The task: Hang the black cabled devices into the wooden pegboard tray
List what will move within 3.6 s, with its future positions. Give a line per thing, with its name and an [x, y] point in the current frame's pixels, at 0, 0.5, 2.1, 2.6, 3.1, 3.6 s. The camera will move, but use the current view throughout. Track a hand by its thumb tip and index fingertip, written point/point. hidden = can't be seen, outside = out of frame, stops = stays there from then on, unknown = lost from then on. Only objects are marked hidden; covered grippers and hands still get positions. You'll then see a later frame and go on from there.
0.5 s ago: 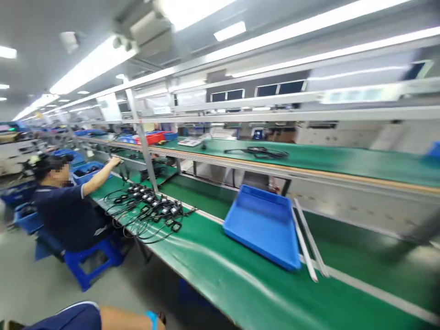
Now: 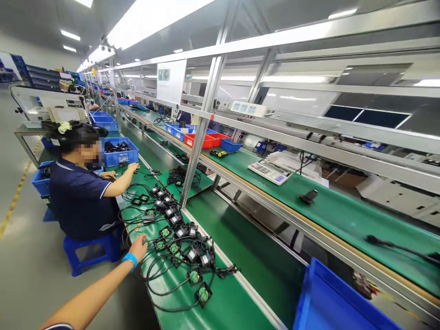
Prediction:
pile of black cabled devices: [179, 238] [168, 209] [191, 250] [212, 281] stops
left hand: [144, 244]/[147, 239] [155, 197]/[153, 192] [183, 237]/[181, 227] [159, 240]/[158, 235] [173, 217]/[175, 218] [193, 229]/[191, 231]

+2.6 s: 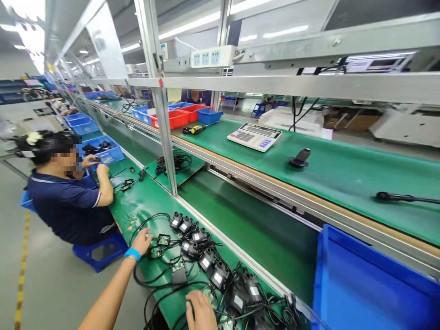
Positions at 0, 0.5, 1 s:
left hand: [151, 235]/[151, 229] [164, 209]/[167, 209] [187, 215]/[187, 217]
right hand: [189, 301]/[183, 298] [168, 247]/[165, 244] [173, 242]/[172, 237]

